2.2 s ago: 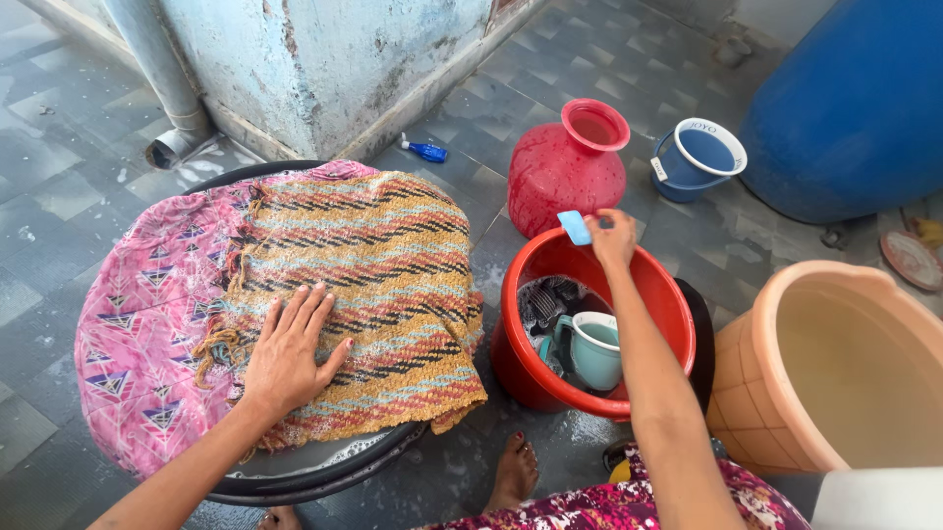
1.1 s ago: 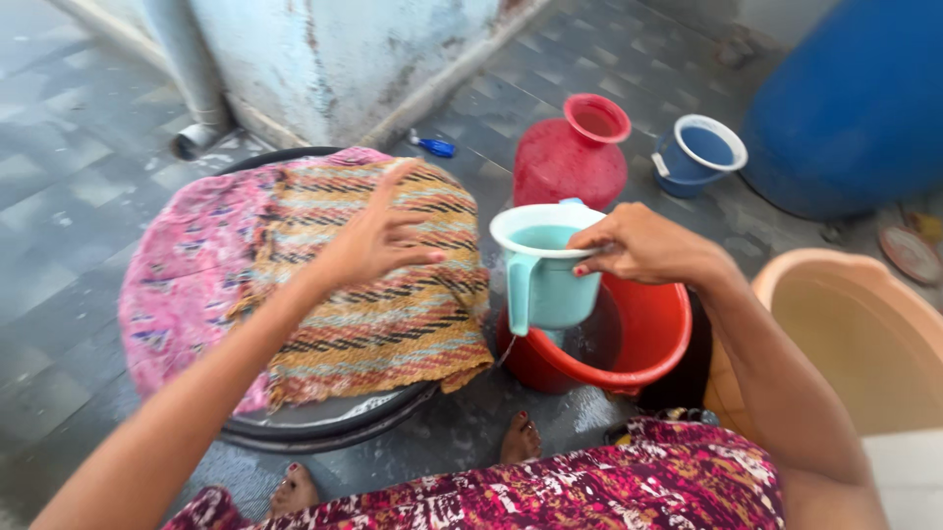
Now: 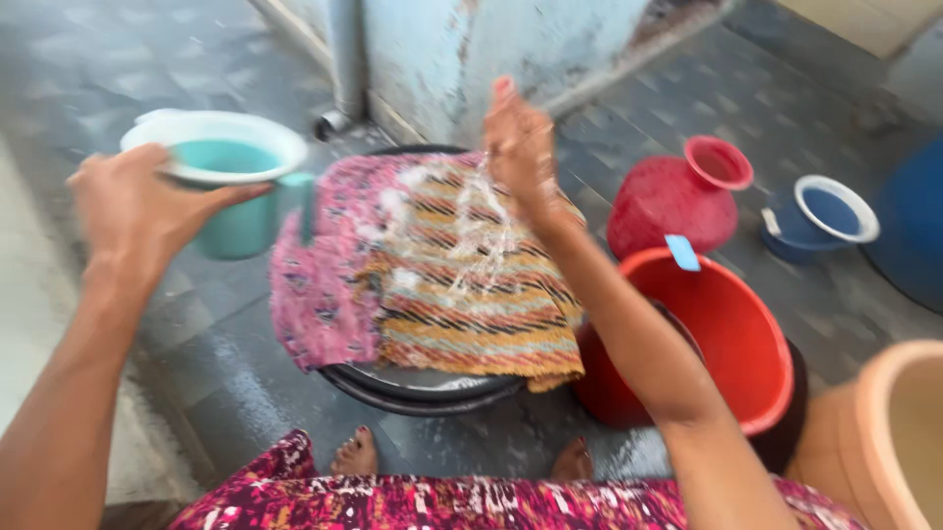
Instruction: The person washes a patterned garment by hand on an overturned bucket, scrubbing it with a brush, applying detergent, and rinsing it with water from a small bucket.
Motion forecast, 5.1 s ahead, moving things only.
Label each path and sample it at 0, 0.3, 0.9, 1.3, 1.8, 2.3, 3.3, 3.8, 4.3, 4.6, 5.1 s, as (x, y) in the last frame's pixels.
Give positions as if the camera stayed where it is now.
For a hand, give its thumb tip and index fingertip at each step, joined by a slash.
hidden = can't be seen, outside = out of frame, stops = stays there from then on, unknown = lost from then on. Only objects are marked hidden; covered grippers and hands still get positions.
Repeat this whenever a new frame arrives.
teal plastic mug with white rim: (224, 180) (232, 293) (257, 317) (277, 344) stops
teal oval scrub brush: hidden (647, 346) (661, 327) (668, 317) (475, 291) (439, 295) (404, 237) (445, 154) (425, 198) (450, 183) (417, 279)
left hand: (261, 197)/(187, 178) (216, 277)/(185, 295) (280, 340)/(255, 344) (304, 367)/(280, 362) (381, 247)/(379, 234) (410, 289)/(407, 256) (411, 284)/(391, 255) (412, 288)/(392, 266) (416, 287)/(394, 268) (413, 289)/(391, 268) (392, 272)/(382, 251)
right hand: (479, 121)/(482, 153) (577, 225)/(581, 218) (632, 375)/(638, 362) (659, 318)/(661, 282) (472, 273)/(470, 236) (460, 322)/(437, 278) (419, 255)/(420, 214) (441, 185)/(450, 160) (433, 229)/(438, 189) (450, 214)/(462, 188) (429, 313)/(416, 266)

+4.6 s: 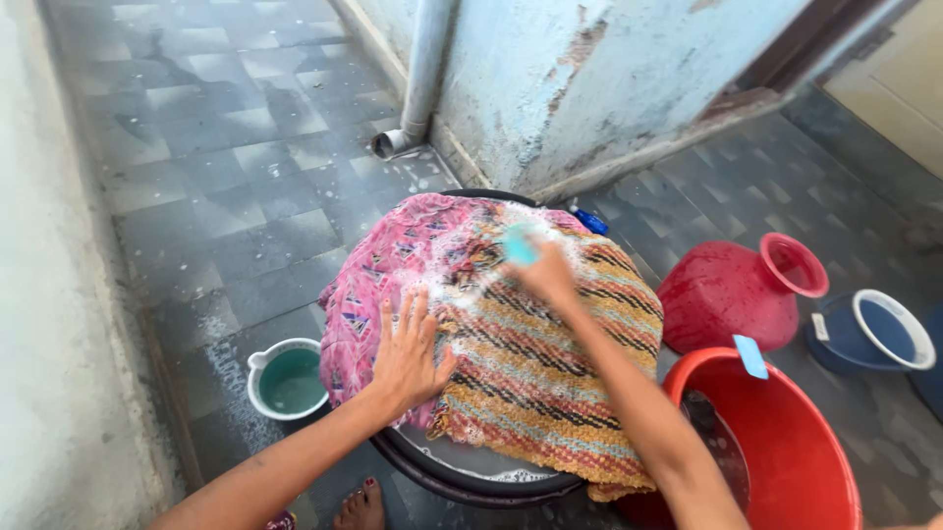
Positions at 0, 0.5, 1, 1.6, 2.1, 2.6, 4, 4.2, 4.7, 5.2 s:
teal oval scrub brush: (519, 247) (470, 352) (549, 340) (474, 370) (532, 272) (589, 257) (493, 188) (430, 360) (530, 338) (580, 337)
orange striped woven cloth: (542, 353) (542, 353) (542, 353) (542, 353) (542, 353) (542, 353) (485, 333) stops
left hand: (452, 351)/(431, 322) (431, 326)/(422, 299) (416, 321)/(415, 285) (414, 316)/(413, 284) (415, 326)/(415, 295) (438, 325)/(423, 313) (358, 300)/(351, 257) (393, 312)/(399, 279) stops
right hand: (500, 271)/(515, 243) (466, 384)/(462, 328) (525, 372)/(547, 333) (464, 408)/(479, 358) (507, 297)/(539, 265) (566, 270)/(595, 240) (475, 221)/(499, 159) (438, 399)/(417, 347) (491, 373)/(506, 322) (543, 358)/(567, 330)

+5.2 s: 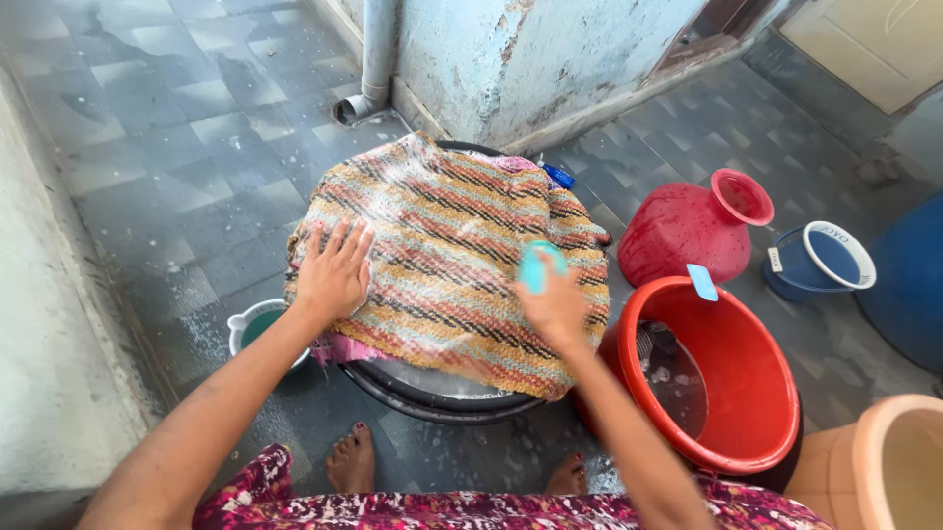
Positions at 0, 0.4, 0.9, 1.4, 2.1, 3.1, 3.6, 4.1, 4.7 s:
teal oval scrub brush: (539, 266) (521, 221) (516, 192) (503, 172) (442, 193) (517, 226) (449, 296) (455, 318) (497, 303)
left hand: (366, 265)/(368, 230) (366, 261)/(365, 227) (413, 259)/(391, 212) (420, 271)/(379, 213) (419, 270)/(379, 212) (403, 263)/(380, 217) (395, 256)/(380, 217) (396, 263)/(382, 222) (404, 259)/(388, 215)
right hand: (505, 289)/(527, 263) (490, 239)/(515, 210) (491, 208)/(516, 183) (480, 183)/(503, 161) (423, 226)/(440, 180) (496, 241)/(530, 212) (431, 315)/(460, 266) (442, 347)/(452, 305) (472, 329)/(502, 282)

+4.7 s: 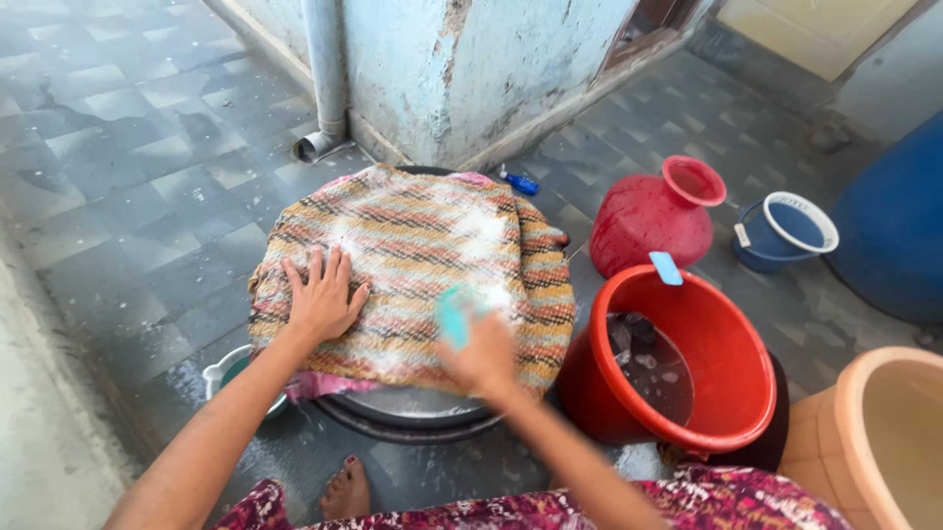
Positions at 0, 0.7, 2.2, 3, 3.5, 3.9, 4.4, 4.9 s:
teal oval scrub brush: (458, 315) (456, 356) (489, 429) (459, 413) (424, 270) (440, 244) (383, 299) (422, 208)
orange striped woven cloth: (413, 283) (416, 282) (418, 273) (422, 256) (368, 300) (360, 288) stops
left hand: (366, 285)/(345, 244) (463, 202)/(449, 187) (462, 188)/(464, 181) (444, 139)/(435, 136) (355, 245)/(335, 212) (364, 277)/(357, 249) (333, 260)/(323, 232) (351, 266)/(327, 236)
right hand: (435, 344)/(461, 294) (465, 393)/(448, 327) (533, 406)/(460, 395) (512, 400)/(445, 379) (403, 313)/(419, 241) (422, 278)/(432, 245) (394, 312)/(399, 262) (399, 231)/(414, 205)

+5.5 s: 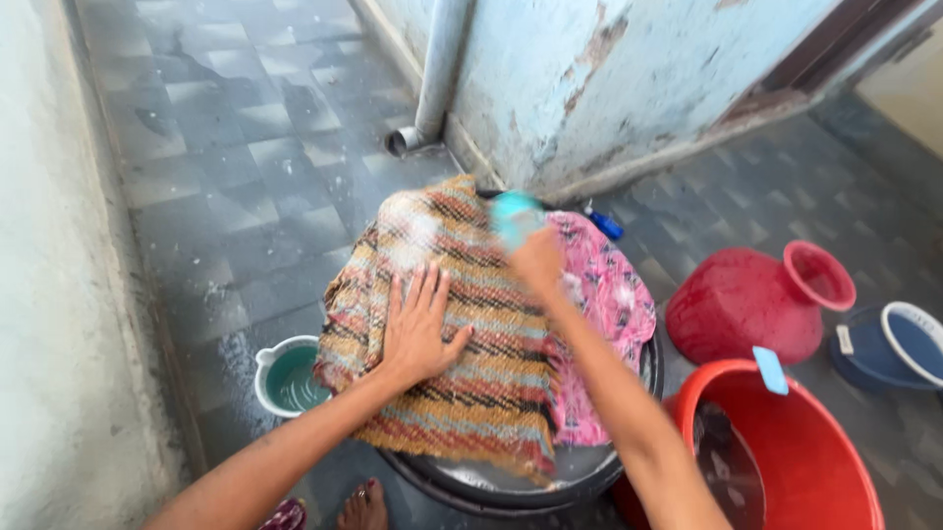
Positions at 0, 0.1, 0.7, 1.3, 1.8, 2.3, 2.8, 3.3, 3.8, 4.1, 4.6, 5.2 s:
teal oval scrub brush: (516, 219) (550, 214) (567, 265) (522, 354) (576, 362) (480, 428) (578, 369) (527, 341) (539, 297) (503, 297) (563, 235) (546, 277)
left hand: (468, 329)/(441, 272) (471, 331)/(443, 272) (455, 316)/(442, 275) (460, 316)/(457, 282) (462, 321)/(460, 285) (454, 318)/(461, 285) (456, 322)/(461, 287) (457, 320)/(462, 285) (456, 321)/(462, 285) (460, 320)/(459, 281) (455, 323)/(449, 282) (452, 320)/(444, 280)
right hand: (507, 234)/(534, 211) (514, 227)/(543, 206) (528, 286)/(553, 263) (498, 384)/(527, 353) (545, 375)/(576, 356) (468, 457)/(497, 419) (534, 394)/(556, 365) (521, 360)/(545, 342) (517, 321)/(537, 298) (487, 329)/(503, 300) (534, 248)/(556, 239) (526, 299)/(549, 275)

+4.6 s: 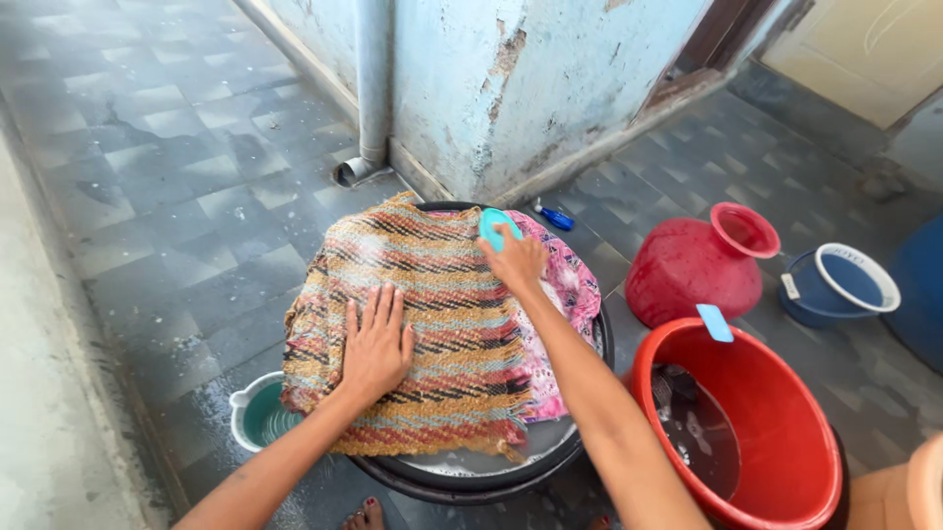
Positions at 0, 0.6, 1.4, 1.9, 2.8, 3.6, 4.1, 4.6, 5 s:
teal oval scrub brush: (500, 230) (487, 270) (568, 328) (594, 323) (515, 5) (473, 382) (579, 305) (475, 374) (477, 373)
orange striped woven cloth: (410, 330) (410, 330) (410, 330) (416, 328) (410, 246) (435, 292) (433, 300) stops
left hand: (408, 328)/(396, 290) (405, 326)/(391, 290) (417, 338)/(396, 296) (472, 417)/(464, 408) (385, 330)/(372, 314) (397, 384)/(396, 375) (430, 414)/(401, 387) stops
right hand: (475, 246)/(495, 235) (471, 294)/(491, 268) (547, 351)/(567, 324) (598, 336)/(586, 318) (490, 48)/(538, 11) (480, 416)/(479, 365) (543, 327)/(567, 307) (462, 413)/(488, 374) (466, 402)/(483, 361)

